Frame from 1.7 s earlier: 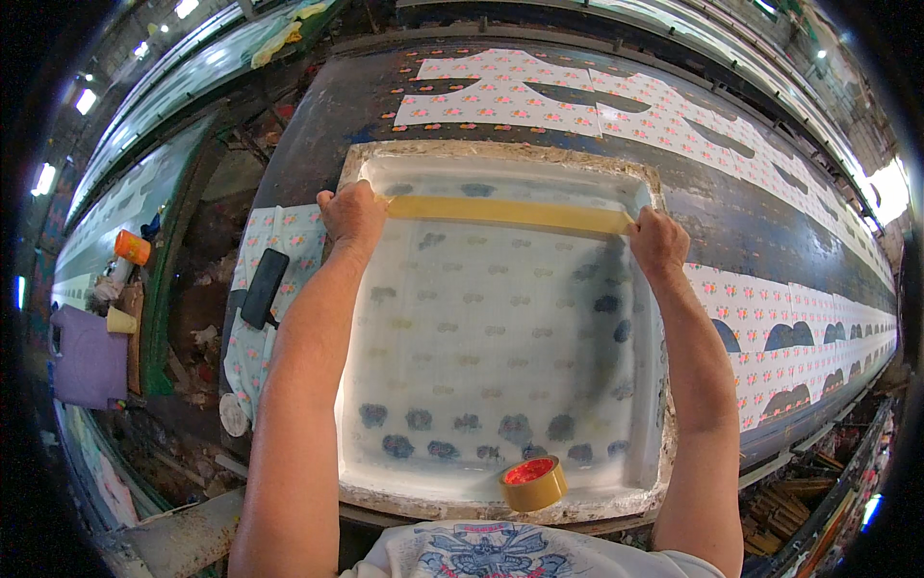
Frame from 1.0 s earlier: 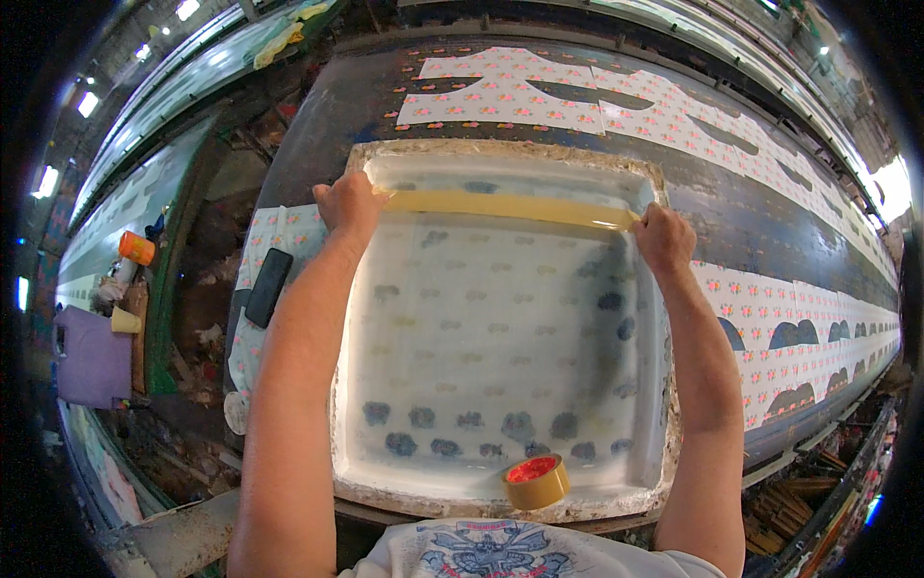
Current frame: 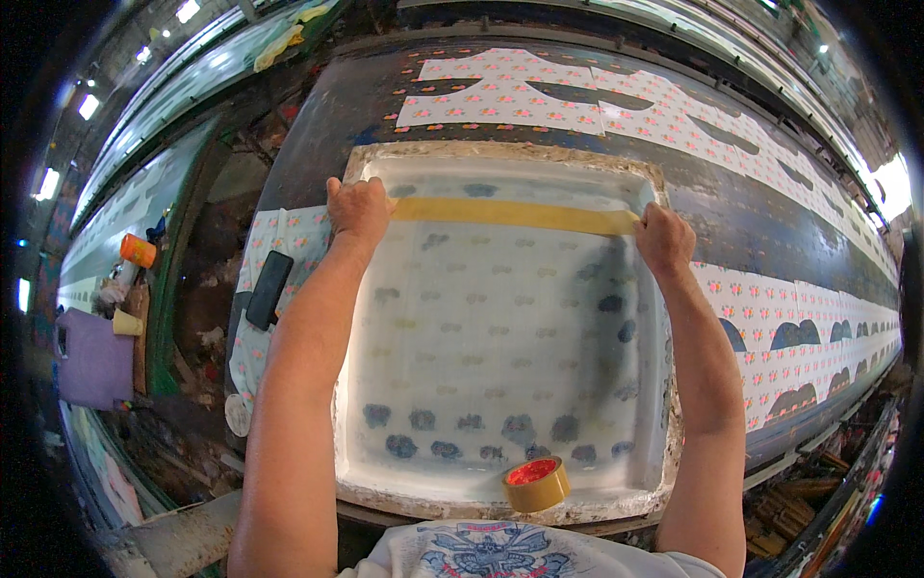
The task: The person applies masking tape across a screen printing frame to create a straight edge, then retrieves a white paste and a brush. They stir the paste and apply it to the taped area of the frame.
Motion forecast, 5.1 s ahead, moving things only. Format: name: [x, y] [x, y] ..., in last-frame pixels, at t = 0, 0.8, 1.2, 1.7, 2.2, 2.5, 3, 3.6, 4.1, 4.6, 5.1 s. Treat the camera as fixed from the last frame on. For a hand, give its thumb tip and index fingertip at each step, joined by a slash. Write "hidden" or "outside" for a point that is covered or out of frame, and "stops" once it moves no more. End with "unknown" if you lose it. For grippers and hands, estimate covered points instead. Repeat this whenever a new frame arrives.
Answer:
left hand: [391, 205]/[374, 199] [455, 244]/[420, 201] [467, 240]/[420, 202] [550, 253]/[510, 204] [610, 267]/[575, 214] [628, 266]/[595, 216] [634, 263]/[600, 217] [638, 262]/[621, 217] [645, 264]/[630, 218] [644, 262]/[633, 226] [502, 244]/[475, 201]
right hand: [639, 223]/[649, 223] [642, 220]/[654, 221] [641, 220]/[653, 220] [645, 219]/[657, 218] [638, 221]/[647, 218] [641, 222]/[651, 220] [652, 217]/[654, 218] [652, 231]/[645, 190] [654, 222]/[652, 190] [681, 239]/[674, 208] [745, 317]/[733, 275]

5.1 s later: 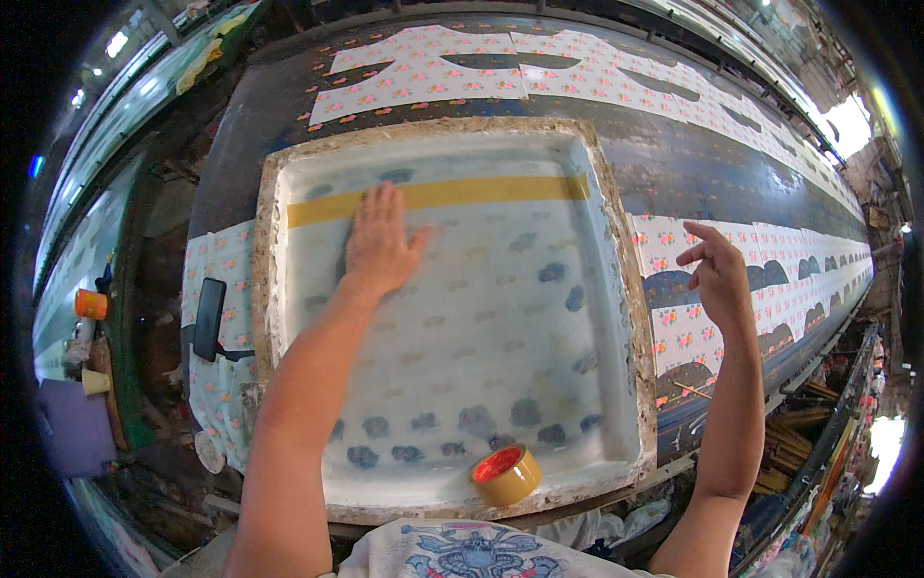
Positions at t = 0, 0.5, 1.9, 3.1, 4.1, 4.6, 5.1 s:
left hand: [430, 228]/[397, 189] [393, 218]/[360, 196] [377, 222]/[342, 201] [570, 218]/[563, 201] [376, 210]/[331, 189] [380, 256]/[347, 216] [252, 342]/[249, 341]
right hand: [705, 268]/[686, 225] [689, 291]/[666, 253] [660, 344]/[641, 316] [667, 368]/[651, 347] [672, 354]/[654, 344] [673, 370]/[654, 356] [659, 371]/[666, 345]

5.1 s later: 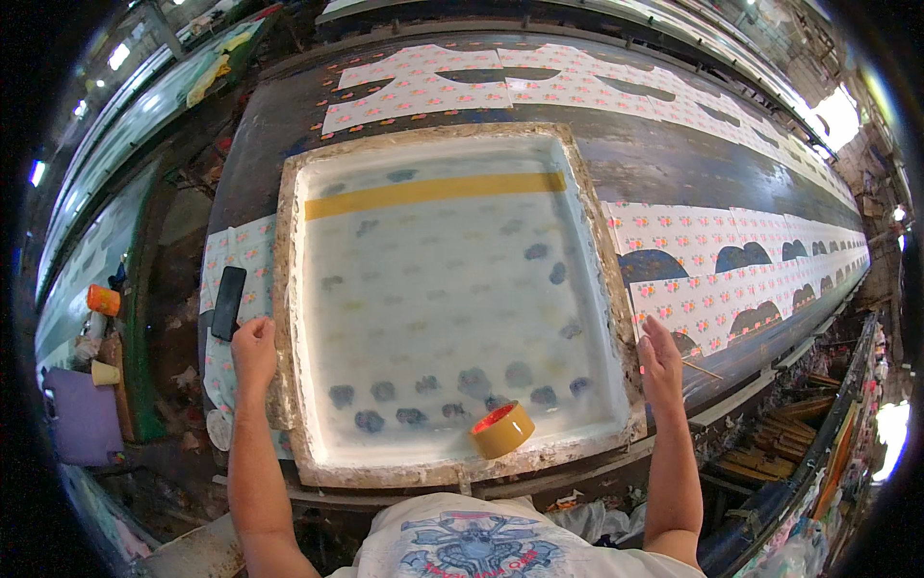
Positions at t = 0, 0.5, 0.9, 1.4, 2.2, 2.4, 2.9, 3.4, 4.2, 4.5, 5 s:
tan tape roll with red core: [502, 431] [502, 431] [502, 431] [502, 431] [502, 431] [502, 431] [502, 431] [502, 431] [503, 418] [514, 420] [546, 474]
thin wooden stick: [700, 368] [700, 368] [700, 368] [700, 368] [700, 368] [700, 368] [700, 368] [679, 358] [732, 348] [714, 375] [652, 445]
left hand: [270, 322]/[266, 323] [265, 340]/[259, 356] [266, 341]/[258, 358] [266, 336]/[258, 354] [268, 321]/[266, 316] [272, 317]/[268, 307] [245, 309]/[247, 305] [286, 363]/[279, 369] [503, 425]/[501, 389] [495, 415]/[491, 379] [553, 443]/[545, 428]
right hand: [643, 341]/[648, 318] [618, 348]/[629, 321] [621, 348]/[632, 322] [619, 344]/[632, 317] [618, 408]/[634, 375] [626, 443]/[645, 415] [655, 455]/[663, 445] [701, 377]/[704, 370] [735, 383]/[739, 377] [711, 397]/[713, 385] [614, 471]/[616, 455]

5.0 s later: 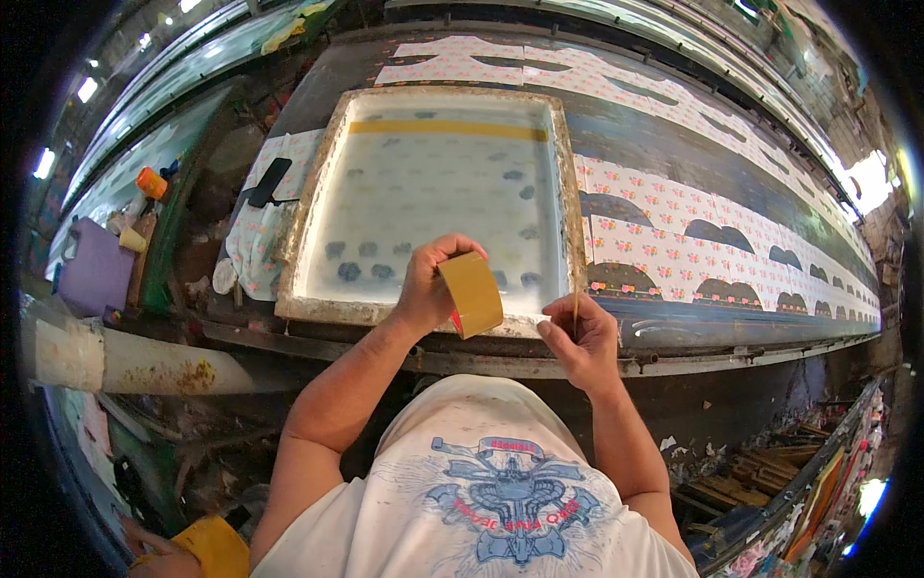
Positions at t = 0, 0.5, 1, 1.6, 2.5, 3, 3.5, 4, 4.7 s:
tan tape roll with red core: [471, 295] [475, 306] [475, 345] [452, 325] [473, 327] [501, 312] [494, 332] [430, 329] [380, 273]
thin wooden stick: [576, 301] [525, 272] [454, 316] [450, 310] [497, 311] [495, 287] [517, 310] [625, 270] [525, 244]
left hand: [479, 261]/[479, 262] [478, 292]/[476, 280] [498, 335]/[501, 278] [459, 299]/[457, 266] [479, 303]/[485, 275] [496, 314]/[507, 291] [486, 318]/[482, 313] [394, 314]/[390, 314] [365, 245]/[375, 248]
right hand: [540, 325]/[543, 310] [492, 337]/[488, 308] [478, 341]/[491, 321] [481, 328]/[483, 312] [506, 318]/[509, 309] [523, 306]/[524, 293] [526, 315]/[523, 287] [642, 304]/[641, 298] [387, 331]/[380, 254]

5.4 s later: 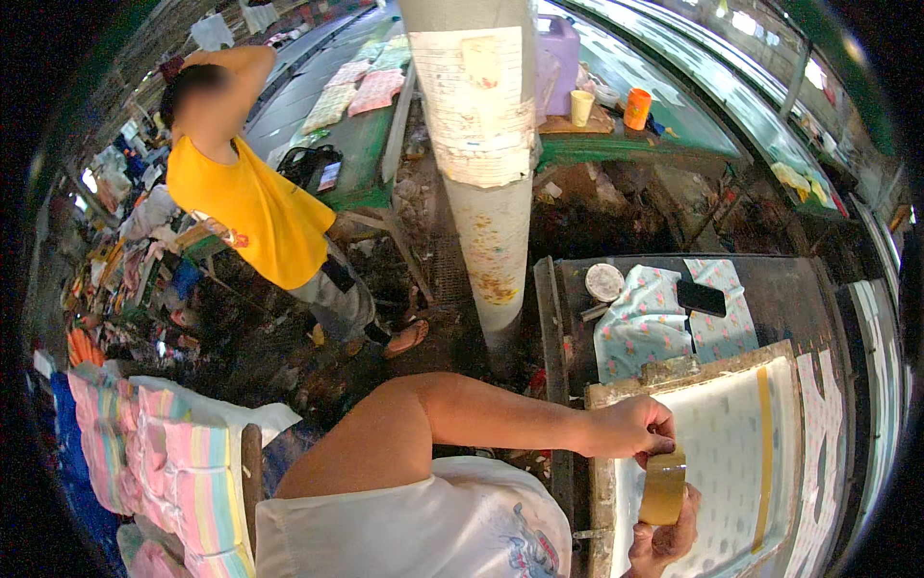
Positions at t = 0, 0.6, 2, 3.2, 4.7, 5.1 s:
tan tape roll with red core: [663, 486] [646, 530] [594, 460] [560, 449] outside outside
left hand: [674, 452]/[665, 454] [668, 486]/[659, 490] [620, 422]/[616, 425] [573, 404]/[570, 410] outside outside
right hand: [643, 528]/[678, 485] outside/[694, 523] [694, 468]/[702, 450] [668, 394]/[673, 361] outside outside

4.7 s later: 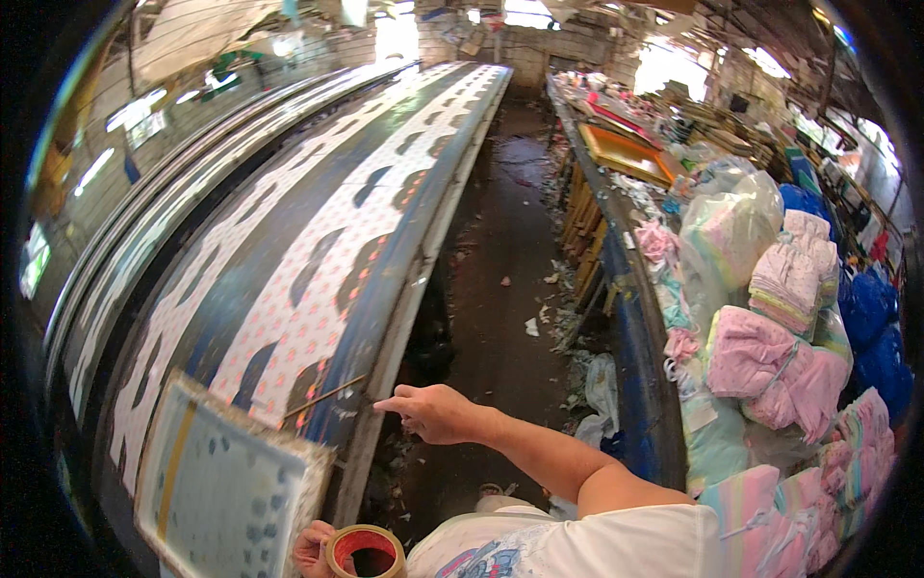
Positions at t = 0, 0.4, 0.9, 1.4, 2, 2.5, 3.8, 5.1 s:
tan tape roll with red core: [365, 556] [438, 397] [481, 221] [523, 143] [492, 105] [524, 87] [550, 84] [550, 96]
pink ink jar: hidden hidden [588, 96] [588, 96] [588, 96] [588, 96] [588, 96] [530, 95]
left hand: [333, 539]/[333, 540] [409, 362]/[406, 369] [467, 202]/[463, 207] [515, 134]/[513, 135] [486, 97]/[483, 100] [520, 81]/[518, 83] [554, 82]/[552, 83] [558, 94]/[559, 97]
right hand: [408, 420]/[379, 403] [547, 318]/[535, 295] [565, 207]/[557, 192] [569, 147]/[570, 139] [558, 65]/[556, 60] [598, 74]/[600, 67] [584, 102]/[594, 100] [536, 98]/[527, 93]

